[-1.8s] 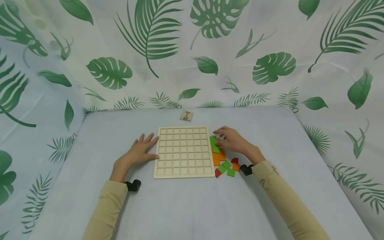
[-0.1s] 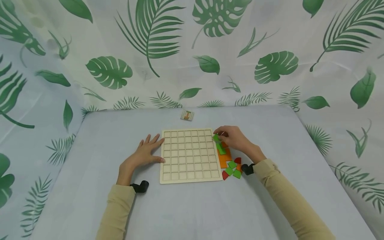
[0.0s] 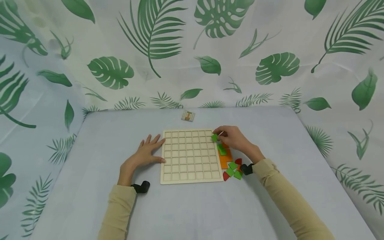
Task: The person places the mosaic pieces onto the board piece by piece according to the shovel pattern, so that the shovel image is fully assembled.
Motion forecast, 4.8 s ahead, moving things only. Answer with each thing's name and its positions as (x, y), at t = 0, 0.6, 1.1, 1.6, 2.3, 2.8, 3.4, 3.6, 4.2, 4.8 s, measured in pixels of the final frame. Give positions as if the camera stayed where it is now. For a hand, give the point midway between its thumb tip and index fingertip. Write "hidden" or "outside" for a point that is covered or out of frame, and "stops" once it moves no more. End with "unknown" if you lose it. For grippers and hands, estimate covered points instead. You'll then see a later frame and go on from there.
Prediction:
green square tile: (215, 138) (207, 135) (202, 133) (197, 133) stops
right hand: (222, 136) (215, 133) (209, 132) (204, 132) (202, 132) (202, 133) (203, 131) (206, 130) (215, 137) (223, 143)

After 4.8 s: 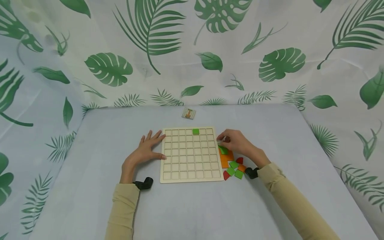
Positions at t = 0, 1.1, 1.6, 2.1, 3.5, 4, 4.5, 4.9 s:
green square tile: (221, 147) (222, 145) (221, 141) (214, 138) (198, 133) (195, 131) (191, 131) (189, 131)
right hand: (225, 142) (225, 142) (227, 137) (221, 136) (206, 132) (202, 131) (198, 130) (197, 131)

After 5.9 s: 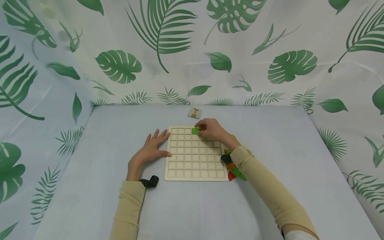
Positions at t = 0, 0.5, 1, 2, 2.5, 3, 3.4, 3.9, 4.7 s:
green square tile: (230, 153) (230, 153) (230, 153) (230, 153) (230, 153) (231, 152) (231, 151) (228, 148) (218, 141)
right hand: (203, 130) (207, 131) (213, 135) (232, 144) (236, 147) (235, 152) (234, 150) (233, 145) (226, 139)

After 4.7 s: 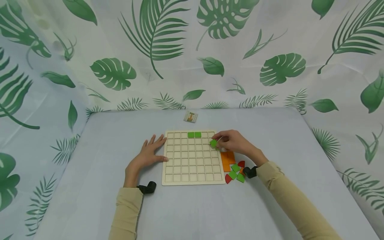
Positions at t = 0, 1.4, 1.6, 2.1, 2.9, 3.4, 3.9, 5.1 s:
green square tile: (214, 143) (198, 135) (195, 135) (191, 134) (184, 135) stops
right hand: (222, 142) (206, 134) (203, 134) (198, 134) (192, 134) (191, 134) (192, 135) (199, 138)

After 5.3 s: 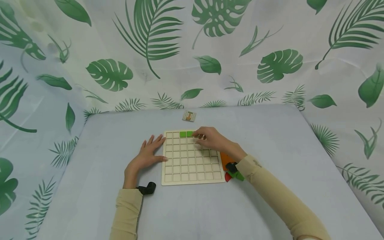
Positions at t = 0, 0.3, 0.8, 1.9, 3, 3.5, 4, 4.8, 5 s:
orange square tile: hidden hidden hidden (228, 146) (226, 143) (222, 142) (215, 142) (205, 138) (203, 138)
right hand: (200, 139) (205, 142) (213, 145) (229, 144) (230, 141) (228, 140) (222, 141) (213, 138) (210, 137)

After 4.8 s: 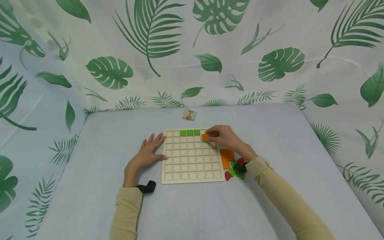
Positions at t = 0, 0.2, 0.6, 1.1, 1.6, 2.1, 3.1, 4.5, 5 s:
orange square tile: (205, 137) (203, 137) (199, 136) (194, 137) (192, 138) stops
right hand: (213, 136) (211, 136) (207, 136) (202, 136) (198, 137) (198, 138) (198, 138) (209, 141) (215, 143)

